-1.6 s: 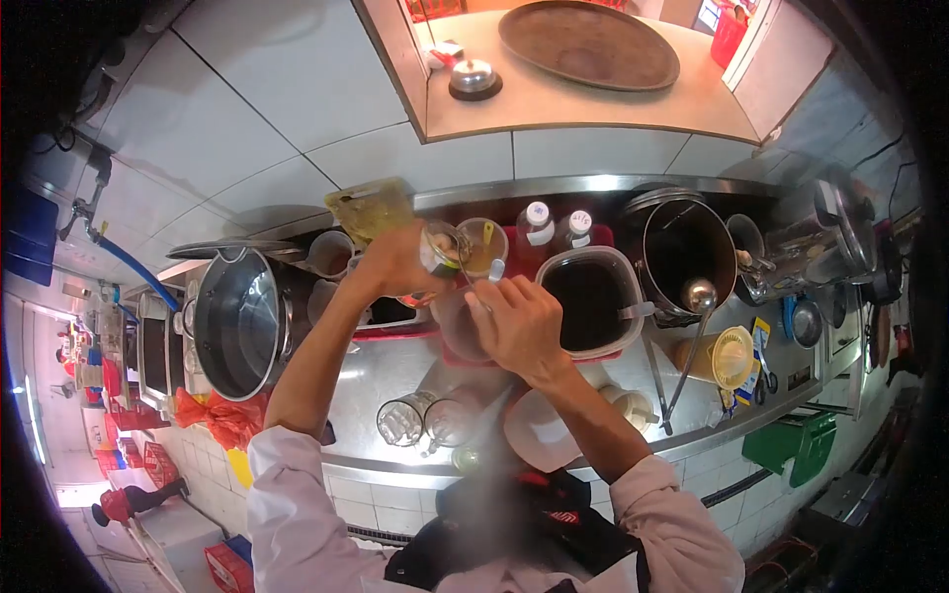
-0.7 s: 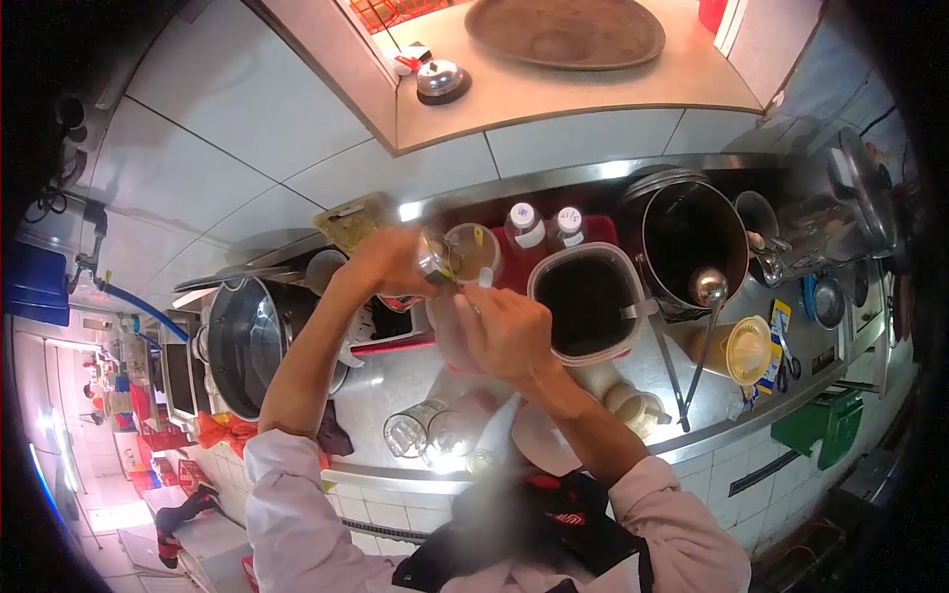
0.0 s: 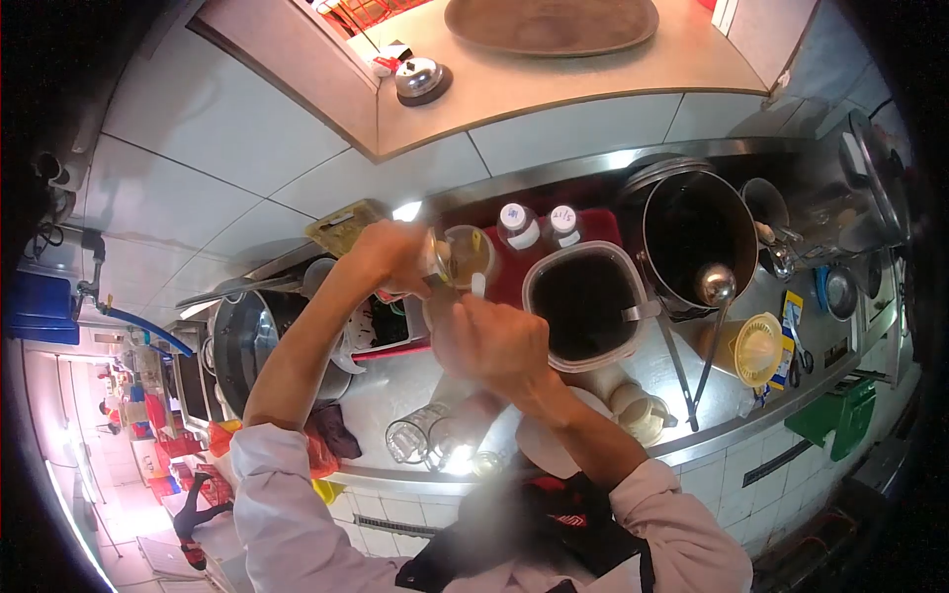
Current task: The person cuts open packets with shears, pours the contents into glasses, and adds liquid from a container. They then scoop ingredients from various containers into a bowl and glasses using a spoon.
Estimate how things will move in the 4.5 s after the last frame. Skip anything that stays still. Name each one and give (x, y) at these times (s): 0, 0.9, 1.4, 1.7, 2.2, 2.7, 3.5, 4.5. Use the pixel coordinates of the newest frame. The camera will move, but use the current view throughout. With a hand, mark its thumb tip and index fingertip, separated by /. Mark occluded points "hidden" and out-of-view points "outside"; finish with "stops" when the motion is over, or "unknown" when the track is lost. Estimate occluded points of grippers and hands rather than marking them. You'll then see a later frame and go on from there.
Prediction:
open tin can with green label: (434, 258) (440, 255) (439, 255) (442, 253) (441, 253) (409, 247) (544, 473) (556, 445)
metal spoon: (449, 291) hidden hidden hidden hidden (428, 298) (590, 501) (618, 457)
left hand: (421, 297)/(414, 238) (421, 290)/(418, 237) (417, 290)/(424, 236) (418, 289)/(426, 233) (419, 288)/(424, 235) (423, 291)/(402, 237) (559, 490)/(526, 453) (548, 469)/(542, 447)
right hand: (458, 312)/(471, 320) (467, 314)/(473, 303) (466, 310)/(474, 316) (466, 309)/(476, 314) (466, 309)/(475, 314) (445, 310)/(462, 315) (610, 514)/(609, 500) (634, 471)/(635, 460)

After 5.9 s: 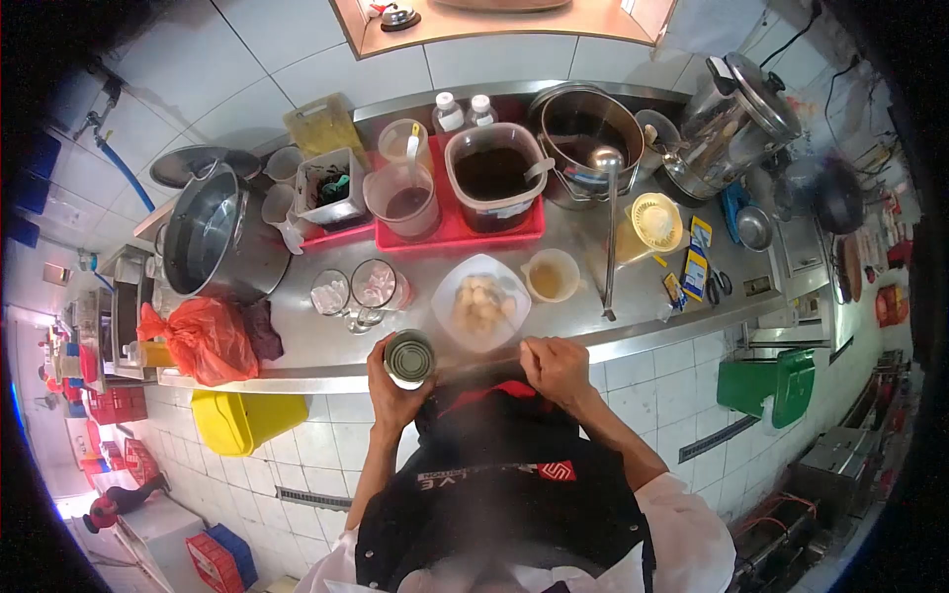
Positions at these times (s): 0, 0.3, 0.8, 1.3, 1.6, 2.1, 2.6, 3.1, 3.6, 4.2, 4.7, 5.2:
open tin can with green label: (408, 359) (352, 380) (321, 340) stops
metal spoon: (513, 326) (494, 333) (486, 323) (492, 326) (492, 340) (491, 362) (484, 360) (487, 353) (492, 342) (503, 345) (519, 346) (516, 342)
left hand: (433, 374)/(389, 338) (379, 382)/(329, 369) (347, 346)/(302, 334) (321, 411)/(314, 404) (208, 560)/(254, 567) outside (204, 564)/outside (261, 556)/(282, 572) (294, 546)/(340, 558) (456, 365)/(461, 344) (488, 356)/(486, 321) unknown
right hand: (528, 344)/(533, 346) (505, 347)/(511, 352) (494, 341)/(500, 345) (500, 345)/(504, 345) (508, 378)/(513, 366) (495, 388)/(498, 374) (490, 382)/(492, 371) (503, 370)/(506, 365) (505, 360)/(507, 354) (513, 362)/(517, 354) (530, 355)/(531, 350) (531, 353)/(530, 347)

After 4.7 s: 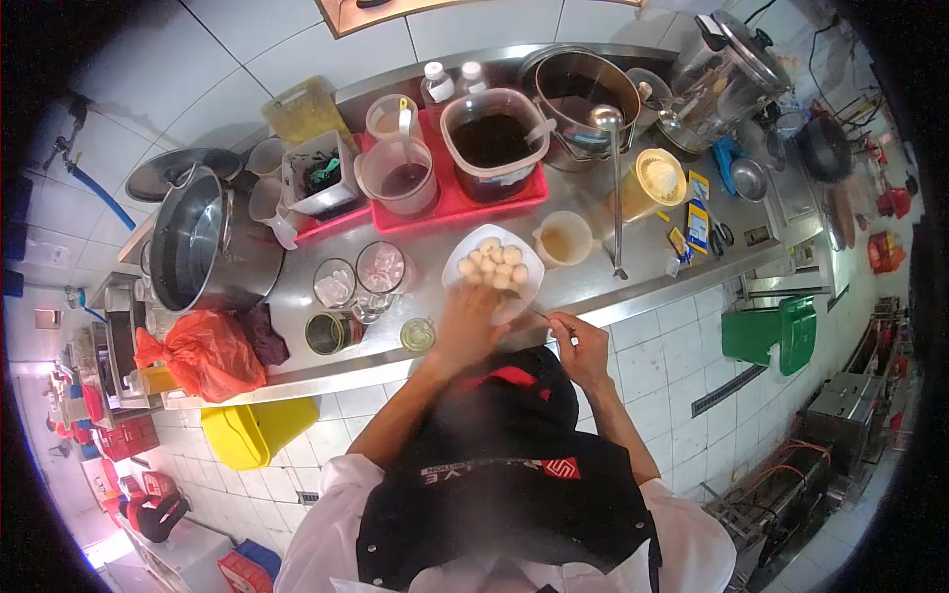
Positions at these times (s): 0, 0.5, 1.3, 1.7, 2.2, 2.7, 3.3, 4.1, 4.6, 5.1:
metal spoon: (540, 314) (537, 310) (515, 309) (502, 311) (503, 305) (505, 284) (526, 296) (514, 278) (491, 271) (483, 276)
right hand: (553, 322)/(552, 317) (554, 319)/(551, 314) (531, 323)/(530, 317) (514, 325)/(514, 319) (510, 313)/(508, 306) (521, 299)/(520, 291) (542, 308)/(543, 302) (526, 288)/(526, 281) (501, 277)/(502, 272) (493, 281)/(494, 276)

